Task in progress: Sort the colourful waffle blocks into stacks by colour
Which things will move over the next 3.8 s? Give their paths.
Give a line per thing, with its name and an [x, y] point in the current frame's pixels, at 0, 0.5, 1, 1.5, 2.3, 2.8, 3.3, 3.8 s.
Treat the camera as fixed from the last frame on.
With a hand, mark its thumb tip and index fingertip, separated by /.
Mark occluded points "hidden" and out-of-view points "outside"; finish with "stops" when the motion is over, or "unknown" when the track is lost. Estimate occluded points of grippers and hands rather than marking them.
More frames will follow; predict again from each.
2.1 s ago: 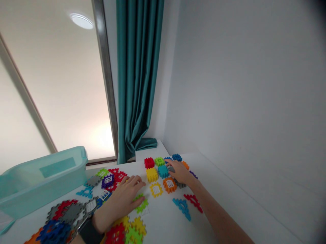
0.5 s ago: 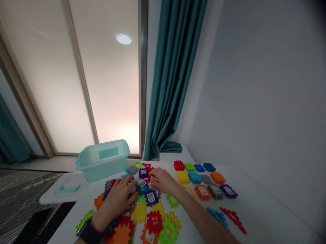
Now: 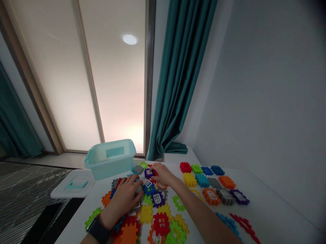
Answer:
purple waffle block with white window: [149, 173] [152, 177] [160, 200] [161, 203] [164, 203] [162, 206] [166, 202] [164, 199]
left hand: [140, 192]/[143, 186] [142, 193]/[145, 187] [154, 213]/[156, 196] [160, 215]/[158, 198] [158, 209]/[160, 198] [160, 205]/[159, 205] [162, 211]/[160, 193] [159, 208]/[159, 191]
right hand: [152, 179]/[150, 174] [156, 184]/[153, 175] [168, 213]/[160, 198] [170, 216]/[162, 203] [170, 210]/[170, 204] [165, 215]/[167, 211] [168, 203]/[172, 211] [174, 208]/[167, 196]

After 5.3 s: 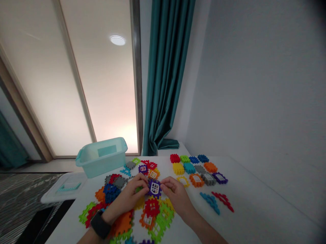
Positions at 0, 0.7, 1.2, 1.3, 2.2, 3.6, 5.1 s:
purple waffle block with white window: [155, 188] [152, 184] [153, 186] [154, 186] [189, 189] [220, 177] [220, 177]
left hand: [149, 187]/[147, 195] [149, 193]/[149, 183] [149, 196]/[150, 181] [149, 197]/[151, 183] [185, 198]/[185, 186] [205, 191]/[207, 182] [142, 184]/[143, 183]
right hand: [159, 184]/[160, 187] [161, 192]/[156, 193] [161, 195]/[156, 187] [161, 195]/[157, 187] [195, 198]/[191, 189] [225, 182]/[220, 178] [164, 189]/[158, 187]

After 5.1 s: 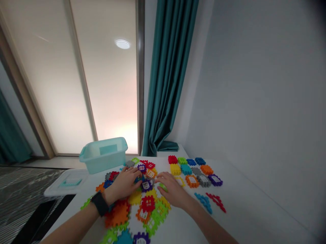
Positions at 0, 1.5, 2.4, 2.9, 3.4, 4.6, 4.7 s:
red waffle block with window holes: [114, 175] [114, 175] [119, 176] [121, 175] [141, 187] [148, 186] [148, 185]
left hand: [140, 182]/[141, 181] [111, 177]/[113, 177] [111, 176]/[113, 176] [113, 177]/[114, 176] [133, 196]/[136, 181] [144, 195]/[147, 180] [145, 193]/[147, 181]
right hand: [160, 188]/[155, 185] [120, 186]/[121, 180] [124, 182]/[122, 176] [122, 181]/[120, 175] [145, 195]/[140, 189] [157, 193]/[151, 189] [157, 192]/[152, 190]

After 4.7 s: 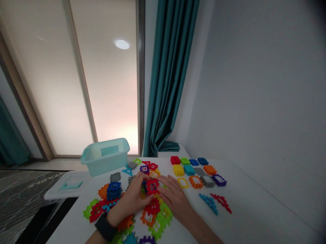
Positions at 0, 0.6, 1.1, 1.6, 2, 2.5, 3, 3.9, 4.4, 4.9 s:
red waffle block with window holes: [152, 186] [158, 189] [155, 188] [156, 187] [155, 186] [153, 189] [155, 188] [158, 188] [156, 194] [156, 188]
left hand: [149, 195]/[151, 182] [152, 197]/[156, 181] [153, 197]/[152, 182] [151, 195]/[152, 181] [147, 190]/[151, 185] [145, 188]/[151, 185] [150, 199]/[152, 183] [152, 190]/[149, 195] [154, 197]/[152, 195] [152, 199]/[152, 184]
right hand: [162, 193]/[156, 192] [162, 185]/[160, 186] [161, 196]/[155, 187] [163, 195]/[157, 187] [162, 195]/[158, 187] [162, 196]/[156, 193] [164, 194]/[158, 191] [163, 184]/[162, 189] [164, 197]/[159, 197] [165, 194]/[159, 194]

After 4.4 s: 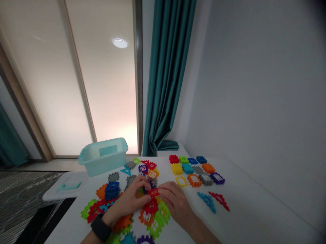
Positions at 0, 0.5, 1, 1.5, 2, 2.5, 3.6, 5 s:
red waffle block with window holes: [154, 193] [154, 188] [160, 181] [171, 162] [175, 157] stops
left hand: [152, 197]/[150, 194] [151, 198]/[150, 184] [153, 191]/[156, 177] [166, 167]/[168, 161] [170, 159]/[171, 156] [170, 160]/[171, 157] [162, 161]/[163, 157] [136, 172]/[137, 169]
right hand: [162, 196]/[157, 196] [163, 193]/[157, 193] [166, 186]/[162, 183] [177, 167]/[174, 165] [180, 160]/[176, 158] [179, 161]/[176, 159] [177, 160]/[174, 159] [144, 173]/[142, 170]

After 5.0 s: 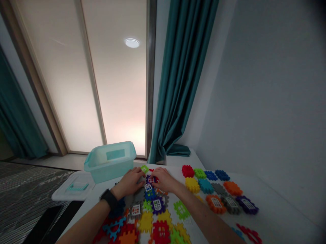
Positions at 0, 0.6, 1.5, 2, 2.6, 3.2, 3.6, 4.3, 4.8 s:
purple waffle block with white window: [151, 180] [152, 179] [161, 202] [163, 207] [162, 208] [164, 205] stops
left hand: [144, 183]/[145, 180] [145, 184]/[146, 181] [157, 210]/[159, 191] [159, 217]/[160, 197] [160, 210]/[154, 209] [156, 210]/[158, 195] [159, 214]/[159, 196] [157, 213]/[158, 195] [160, 215]/[158, 195]
right hand: [153, 185]/[150, 181] [154, 185]/[151, 178] [166, 210]/[160, 204] [170, 212]/[165, 214] [170, 210]/[163, 206] [168, 209]/[167, 192] [169, 210]/[166, 194] [173, 212]/[164, 207] [172, 213]/[163, 209]

